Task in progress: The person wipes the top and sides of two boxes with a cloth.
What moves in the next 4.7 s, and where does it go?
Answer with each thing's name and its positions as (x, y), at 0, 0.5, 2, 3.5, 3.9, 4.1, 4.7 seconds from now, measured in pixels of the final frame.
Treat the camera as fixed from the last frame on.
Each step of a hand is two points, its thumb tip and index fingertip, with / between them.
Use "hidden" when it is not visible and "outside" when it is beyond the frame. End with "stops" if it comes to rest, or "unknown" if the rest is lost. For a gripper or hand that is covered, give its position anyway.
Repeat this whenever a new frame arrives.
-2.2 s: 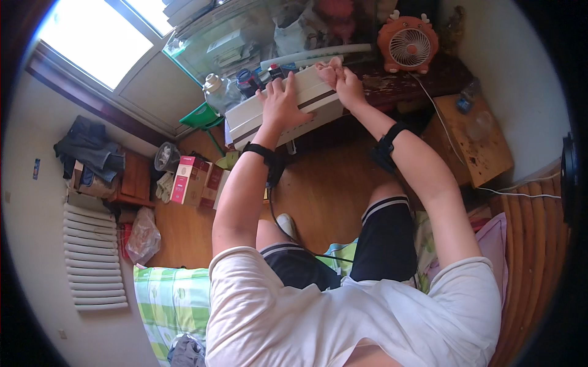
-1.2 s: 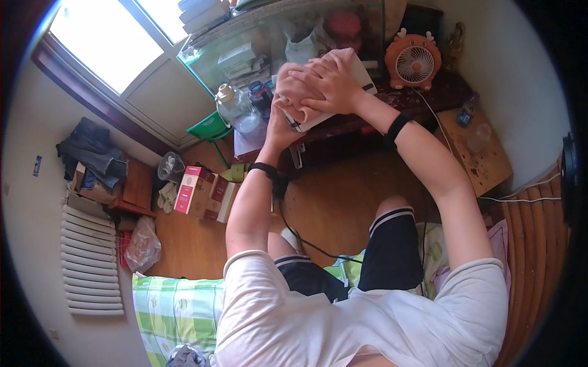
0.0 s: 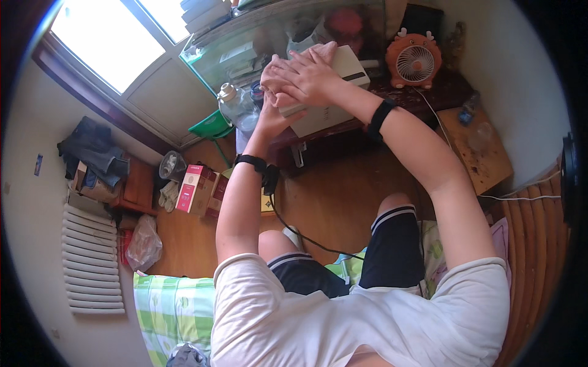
pink cloth: (292, 73) (306, 62) (295, 73) (314, 68) (289, 80) (328, 63) (300, 83)
left hand: (303, 116)/(287, 81) (299, 110)/(270, 71) (294, 107)/(278, 76) (303, 111)/(297, 83) (296, 115)/(293, 93) (304, 113)/(287, 81) (301, 111)/(299, 95)
right hand: (284, 86)/(275, 61) (299, 83)/(294, 56) (292, 96)/(284, 65) (307, 85)/(299, 60) (285, 96)/(273, 73) (315, 79)/(309, 54) (289, 102)/(279, 80)

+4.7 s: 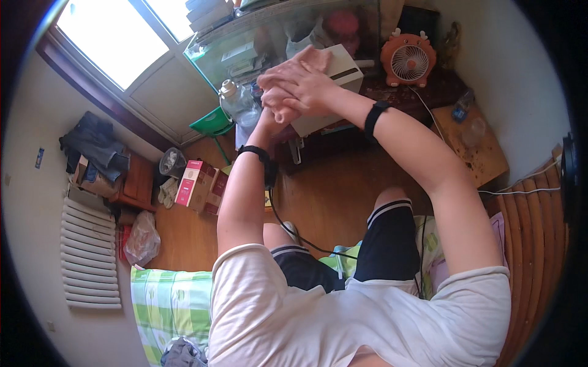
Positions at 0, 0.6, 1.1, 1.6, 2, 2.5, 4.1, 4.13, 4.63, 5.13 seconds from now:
pink cloth: (290, 79) (278, 80) (318, 61) (294, 78) (314, 69) (328, 62) (315, 67) (320, 64) (325, 58) (323, 57)
left hand: (292, 106)/(291, 91) (290, 111)/(286, 93) (295, 106)/(285, 83) (297, 112)/(284, 86) (296, 111)/(280, 83) (299, 112)/(282, 81) (300, 115)/(277, 82) (299, 114)/(273, 80) (301, 118)/(265, 85) (312, 109)/(295, 54)
right hand: (280, 98)/(270, 77) (278, 100)/(264, 77) (309, 75)/(304, 50) (291, 93)/(282, 69) (293, 85)/(286, 60) (305, 76)/(311, 48) (298, 85)/(296, 60) (303, 81)/(303, 55) (324, 65)/(338, 62) (324, 61)/(338, 62)

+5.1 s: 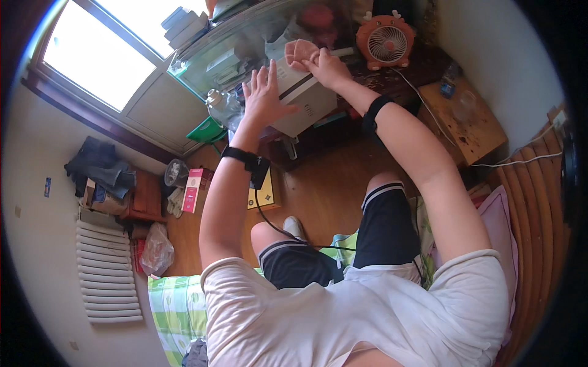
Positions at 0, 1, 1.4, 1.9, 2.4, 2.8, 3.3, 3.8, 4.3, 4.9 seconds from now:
white box with dark stripe: (296, 96) (316, 88) (308, 94) stops
pink cloth: (301, 55) (287, 67) (282, 91) (285, 89) (291, 87) (266, 98) (265, 98) (310, 75) (265, 97) (334, 67)
left hand: (296, 106)/(273, 58) (293, 117)/(262, 81) (288, 131)/(264, 102) (282, 119)/(250, 85) (285, 116)/(258, 87) (275, 123)/(270, 96) (271, 124)/(271, 101) (282, 120)/(254, 89) (272, 124)/(274, 114) (285, 119)/(261, 90)
right hand: (302, 59)/(317, 57) (297, 76)/(289, 57) (291, 104)/(280, 86) (293, 104)/(281, 85) (297, 102)/(286, 83) (272, 114)/(254, 101) (265, 119)/(248, 106) (312, 92)/(304, 72) (262, 119)/(250, 99) (334, 78)/(330, 58)

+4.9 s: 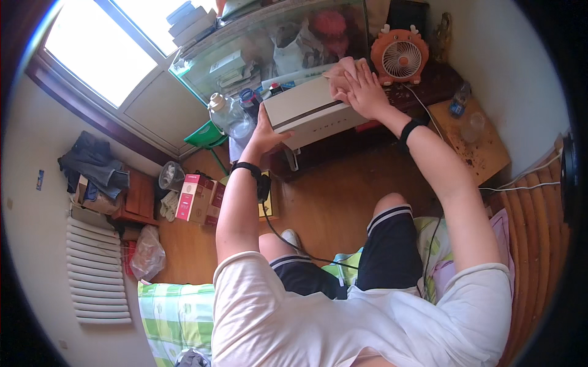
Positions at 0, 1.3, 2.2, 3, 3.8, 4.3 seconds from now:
pink cloth: (347, 78) (270, 112) (278, 108) (300, 98) (346, 77) (286, 104)
left hand: (291, 130)/(268, 97) (279, 137)/(275, 104) (291, 136)/(280, 102) (293, 131)/(266, 98) (295, 130)/(268, 96) (298, 130)/(284, 100)
right hand: (346, 90)/(344, 69) (273, 132)/(263, 106) (278, 127)/(271, 99) (296, 116)/(290, 91) (343, 87)/(343, 63) (283, 123)/(272, 101)

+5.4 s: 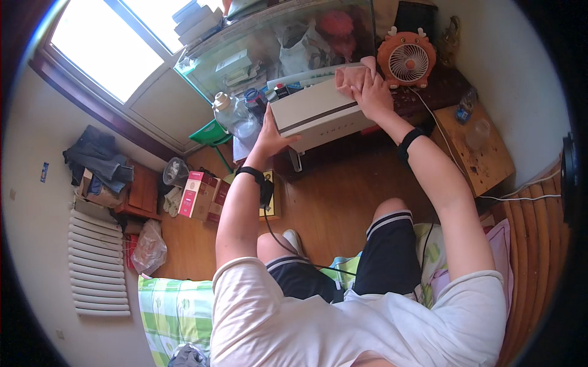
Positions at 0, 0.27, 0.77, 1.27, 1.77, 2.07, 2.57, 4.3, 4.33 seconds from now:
white box with dark stripe: (326, 114) (324, 114) (305, 124) (316, 115) (330, 105) (316, 105) (313, 108) (314, 133) (315, 133)
pink cloth: (355, 78) (361, 78) (342, 82) (344, 68) (296, 67) (280, 82) (297, 70) (320, 62) (317, 74)
left hand: (298, 135)/(267, 98) (295, 139)/(274, 95) (339, 124)/(328, 79) (345, 115)/(324, 68) (321, 121)/(280, 78) (305, 130)/(265, 93) (302, 123)/(259, 92) (278, 110)/(284, 109) (279, 110)/(286, 110)
right hand: (353, 86)/(368, 66) (357, 84)/(371, 67) (335, 89)/(350, 73) (355, 67)/(354, 59) (307, 80)/(300, 62) (293, 115)/(282, 75) (308, 102)/(302, 59) (325, 62)/(328, 57) (318, 78)/(319, 68)

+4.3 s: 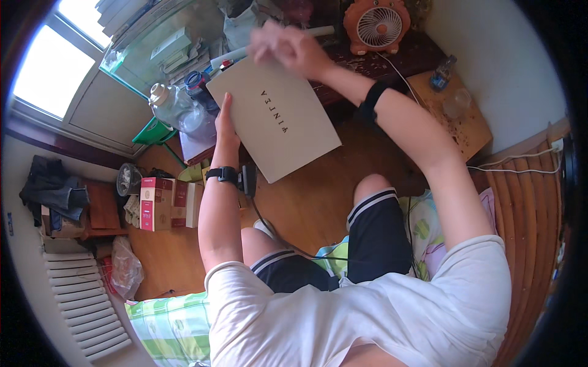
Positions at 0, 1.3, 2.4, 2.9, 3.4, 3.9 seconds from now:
white box with dark stripe: (274, 114) (279, 122) (277, 122) (284, 122) (283, 117) (208, 134)
pink cloth: (274, 44) (250, 87) (254, 87) (276, 76) (262, 91) (174, 151)
left hand: (228, 93)/(236, 91) (238, 118)/(241, 107) (230, 113)/(245, 110) (242, 129)/(265, 128) (235, 124)/(258, 124) (215, 123)/(229, 114)
right hand: (276, 48)/(275, 36) (252, 95)/(242, 73) (250, 97)/(242, 82) (283, 79)/(283, 60) (259, 101)/(257, 84) (234, 145)/(220, 124)

